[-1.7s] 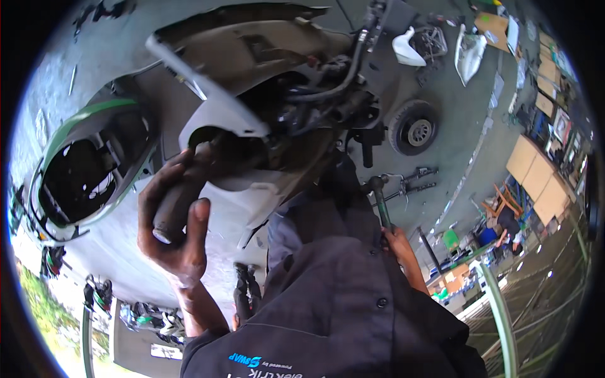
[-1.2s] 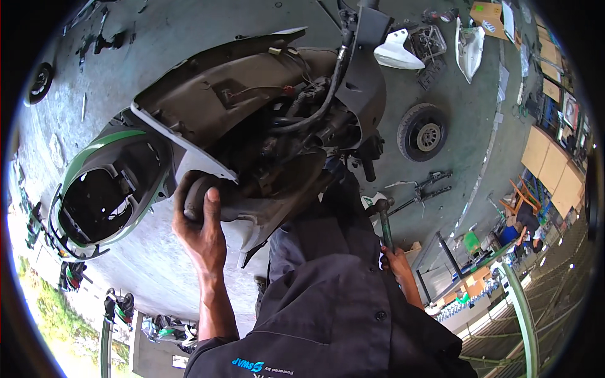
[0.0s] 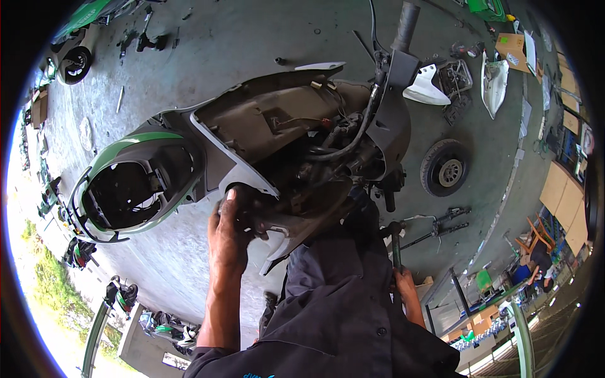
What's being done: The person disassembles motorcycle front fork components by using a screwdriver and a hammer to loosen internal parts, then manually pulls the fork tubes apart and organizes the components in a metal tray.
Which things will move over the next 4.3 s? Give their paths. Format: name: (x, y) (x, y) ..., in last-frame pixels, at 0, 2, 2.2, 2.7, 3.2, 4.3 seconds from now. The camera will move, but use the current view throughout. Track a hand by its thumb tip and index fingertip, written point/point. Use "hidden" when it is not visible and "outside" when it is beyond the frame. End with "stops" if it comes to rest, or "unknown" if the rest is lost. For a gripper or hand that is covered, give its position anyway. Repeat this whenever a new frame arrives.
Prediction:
large black-handled screwdriver: (242, 200) (249, 182) (234, 201) (238, 205) (237, 200) (230, 198)
left hand: (232, 191)/(246, 196) (245, 175)/(249, 181) (229, 186)/(237, 193) (224, 195)/(235, 205) (240, 206)/(235, 193) (228, 201)/(227, 200)
right hand: (392, 266)/(392, 272) (386, 262)/(383, 263) (387, 260)/(384, 261) (390, 262)/(387, 263) (390, 261)/(386, 262) (381, 264)/(377, 264)

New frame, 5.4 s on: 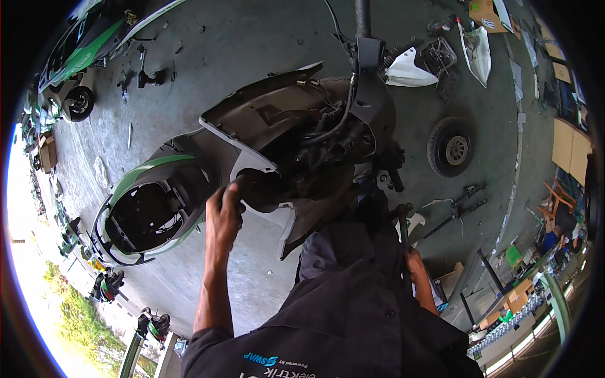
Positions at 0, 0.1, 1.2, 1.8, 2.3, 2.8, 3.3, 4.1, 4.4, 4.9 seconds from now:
large black-handled screwdriver: (241, 188) (243, 189) (244, 197) (194, 201) (210, 200) (213, 214) (216, 225) (231, 222) (216, 245) (288, 257)
ball-peen hammer with green handle: (404, 230) (405, 229) (403, 225) (408, 224) (333, 157) (365, 117) (376, 123) (384, 164) (404, 191) (431, 202)
left hand: (234, 184)/(241, 196) (237, 191)/(241, 201) (231, 206)/(232, 206) (209, 200)/(193, 190) (197, 192)/(202, 186) (194, 217)/(204, 205) (208, 218)/(213, 213) (218, 218)/(222, 208) (206, 244)/(203, 240) (298, 252)/(291, 251)
right hand: (403, 247)/(399, 249) (403, 247)/(400, 249) (402, 246)/(399, 248) (419, 249)/(424, 248) (348, 197)/(353, 203) (384, 190)/(385, 197) (402, 202)/(401, 207) (403, 224)/(402, 224) (415, 229)/(417, 229) (421, 222)/(423, 217)

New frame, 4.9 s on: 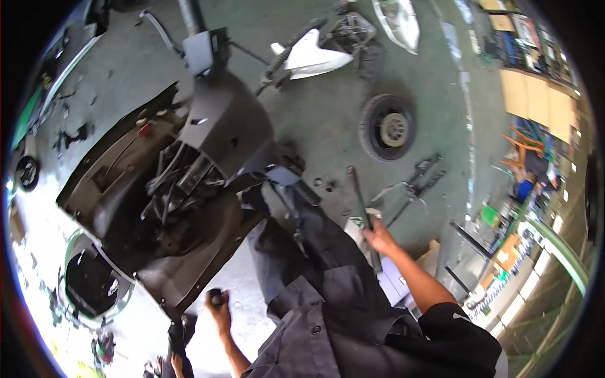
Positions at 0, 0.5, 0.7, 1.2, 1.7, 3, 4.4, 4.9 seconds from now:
large black-handled screwdriver: (217, 300) (257, 274) (297, 261) (365, 225) (175, 167) hidden (161, 186) (159, 185)
ball-peen hammer with green handle: (362, 206) (351, 170) (335, 144) stops
left hand: (226, 293)/(219, 292) (275, 278)/(256, 261) (308, 270)/(295, 240) (223, 320)/(181, 295) (183, 281)/(129, 265) (164, 275)/(132, 263) (126, 281)/(108, 249) (110, 244)/(122, 257)
right hand: (361, 227)/(365, 220) (362, 193)/(365, 185) (346, 224)/(343, 227) (390, 246)/(378, 226) (201, 179)/(192, 134) (153, 192)/(163, 186) (164, 195)/(182, 186) (158, 193)/(186, 194)

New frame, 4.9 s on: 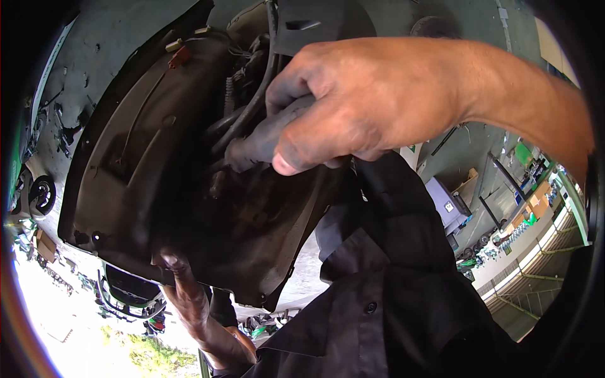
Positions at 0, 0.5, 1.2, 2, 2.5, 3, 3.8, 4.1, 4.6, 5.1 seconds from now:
large black-handled screwdriver: (253, 148) (281, 122) (268, 127) (252, 153) (244, 185) (254, 165) (252, 122) (236, 141) (248, 135) (258, 130)
left hand: (163, 253)/(180, 255) (173, 245)/(172, 232) (158, 247)/(160, 236) (161, 246)/(166, 238) (163, 240)/(158, 232) (163, 238)/(157, 228) (172, 242)/(157, 224) (155, 233)/(158, 228) (178, 274)/(157, 265) (177, 261)/(163, 241)
right hand: (272, 168)/(302, 152) (328, 143)/(328, 128) (315, 170)/(322, 136) (287, 172)/(324, 181) (263, 242)/(303, 226) (310, 200)/(299, 156) (307, 131)/(280, 115) (310, 141)/(294, 117) (279, 199)/(287, 176) (288, 137)/(295, 100)

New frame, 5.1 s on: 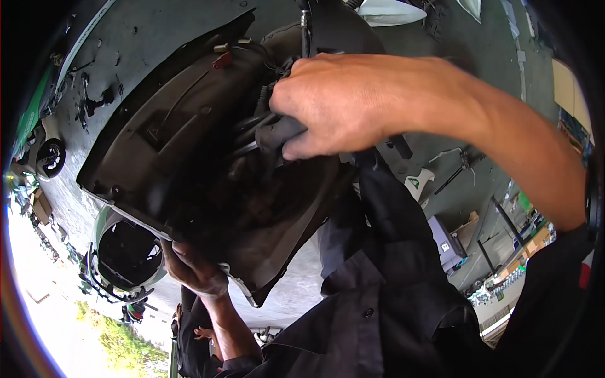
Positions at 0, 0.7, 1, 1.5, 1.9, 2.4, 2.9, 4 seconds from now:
large black-handled screwdriver: (272, 139) (247, 221) (239, 256) (230, 304) (220, 271) (213, 240) (204, 296) (193, 287)
left hand: (177, 245)/(167, 226) (174, 250)/(188, 223) (173, 249)/(181, 216) (175, 255)/(179, 218) (178, 277)/(177, 233) (277, 297)/(238, 272) (220, 277)/(197, 260) (164, 331)/(160, 299)
right hand: (296, 148)/(306, 118) (300, 218)/(298, 207) (255, 252)/(244, 224) (223, 304)/(196, 299) (220, 310)/(206, 300) (224, 318)/(205, 306) (197, 348)/(153, 307) (423, 174)/(419, 170)

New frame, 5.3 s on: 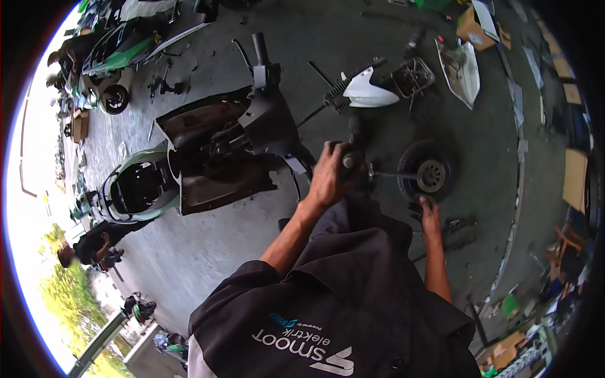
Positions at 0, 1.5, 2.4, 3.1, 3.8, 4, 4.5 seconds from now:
large black-handled screwdriver: (351, 159) (353, 130) hidden (348, 109) (348, 109) (348, 109) hidden
ball-peen hammer with green handle: (389, 175) (389, 175) (389, 175) (371, 168) (378, 180) (374, 179) (348, 150)
long thin black socket wrench: (321, 76) (321, 76) (321, 76) (321, 76) (374, 78) (389, 80) (425, 87)
left hand: (360, 166)/(350, 146) (352, 122)/(343, 124) (345, 110)/(332, 114) (367, 177)/(366, 183) (385, 185)/(385, 192) (376, 183)/(376, 189) (347, 166)/(348, 171)
right hand: (422, 198)/(417, 198) (440, 120)/(438, 129) (452, 117)/(449, 124) (330, 75)/(328, 75) (323, 58)/(318, 56) (341, 45)/(337, 40) (425, 78)/(427, 75)

